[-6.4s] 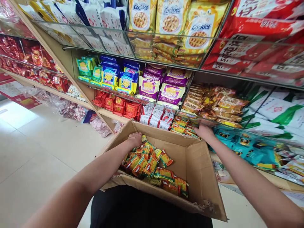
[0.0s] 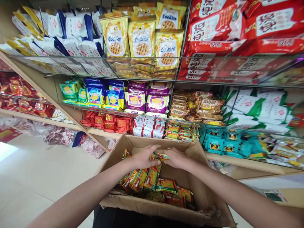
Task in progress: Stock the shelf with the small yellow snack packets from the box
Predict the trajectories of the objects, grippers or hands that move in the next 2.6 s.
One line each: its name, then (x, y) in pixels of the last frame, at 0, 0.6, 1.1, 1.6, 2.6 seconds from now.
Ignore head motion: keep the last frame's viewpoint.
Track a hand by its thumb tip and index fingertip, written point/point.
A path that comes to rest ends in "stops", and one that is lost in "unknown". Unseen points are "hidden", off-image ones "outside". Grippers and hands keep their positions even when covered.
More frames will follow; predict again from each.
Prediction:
left hand: (161, 162)/(163, 147) (155, 169)/(155, 164) (155, 169)/(155, 167) (157, 176)/(154, 171) (156, 183)/(158, 168)
right hand: (164, 162)/(162, 158) (191, 132)/(188, 128) (187, 127)/(186, 125) (183, 141)/(182, 140) (160, 173)/(160, 168)

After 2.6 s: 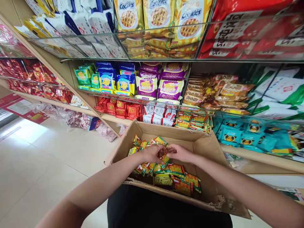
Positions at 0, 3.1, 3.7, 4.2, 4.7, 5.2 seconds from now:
left hand: (163, 165)/(165, 152) (165, 166)/(169, 159) stops
right hand: (167, 157)/(168, 153) (196, 120)/(199, 112) (201, 121)/(203, 117) (203, 121)/(202, 120) (200, 125)/(199, 122) (197, 125)/(195, 123)

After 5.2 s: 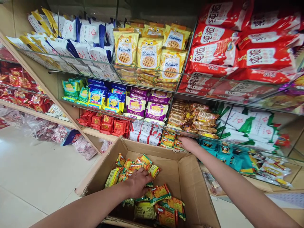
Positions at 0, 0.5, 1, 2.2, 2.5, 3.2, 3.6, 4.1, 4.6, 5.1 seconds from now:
left hand: (148, 192)/(154, 182) (148, 193)/(153, 184) (150, 192)/(156, 182) (161, 223)/(172, 219) unknown
right hand: (181, 145)/(180, 143) (183, 138)/(181, 136) unknown

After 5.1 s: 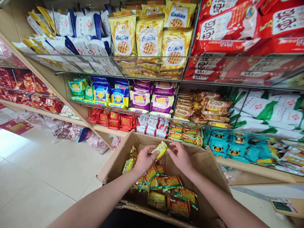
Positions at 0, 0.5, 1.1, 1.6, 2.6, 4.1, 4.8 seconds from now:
small yellow snack packet: (160, 150) (163, 154) (208, 137) hidden hidden hidden hidden
yellow-orange snack packet with green edges: (172, 182) (172, 182) (175, 182) (175, 180) (175, 181) (178, 179) (176, 161)
left hand: (162, 152)/(160, 148) (160, 150)/(160, 148) (168, 185)/(172, 177) (166, 195)/(171, 193) (166, 195)/(170, 194) (176, 188)/(176, 171) (179, 163)/(174, 149)
right hand: (166, 150)/(168, 147) (166, 153)/(164, 149) (208, 140)/(209, 139) (206, 134)/(204, 135) (204, 134)/(202, 135) (187, 153)/(185, 151) (182, 161)/(179, 152)

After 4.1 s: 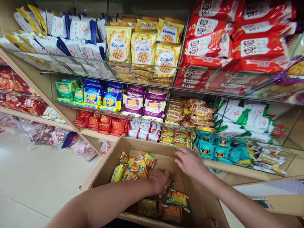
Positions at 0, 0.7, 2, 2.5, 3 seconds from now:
yellow-orange snack packet with green edges: (170, 184) (167, 165) (190, 139) hidden hidden
left hand: (167, 194)/(167, 176) (170, 168)/(166, 154) (166, 172)/(170, 170) (183, 134)/(183, 130) (179, 131)/(179, 127)
right hand: (178, 158)/(177, 155) (173, 165)/(171, 156) (191, 140)/(195, 141) (191, 139)/(194, 139) (193, 137)/(191, 138)

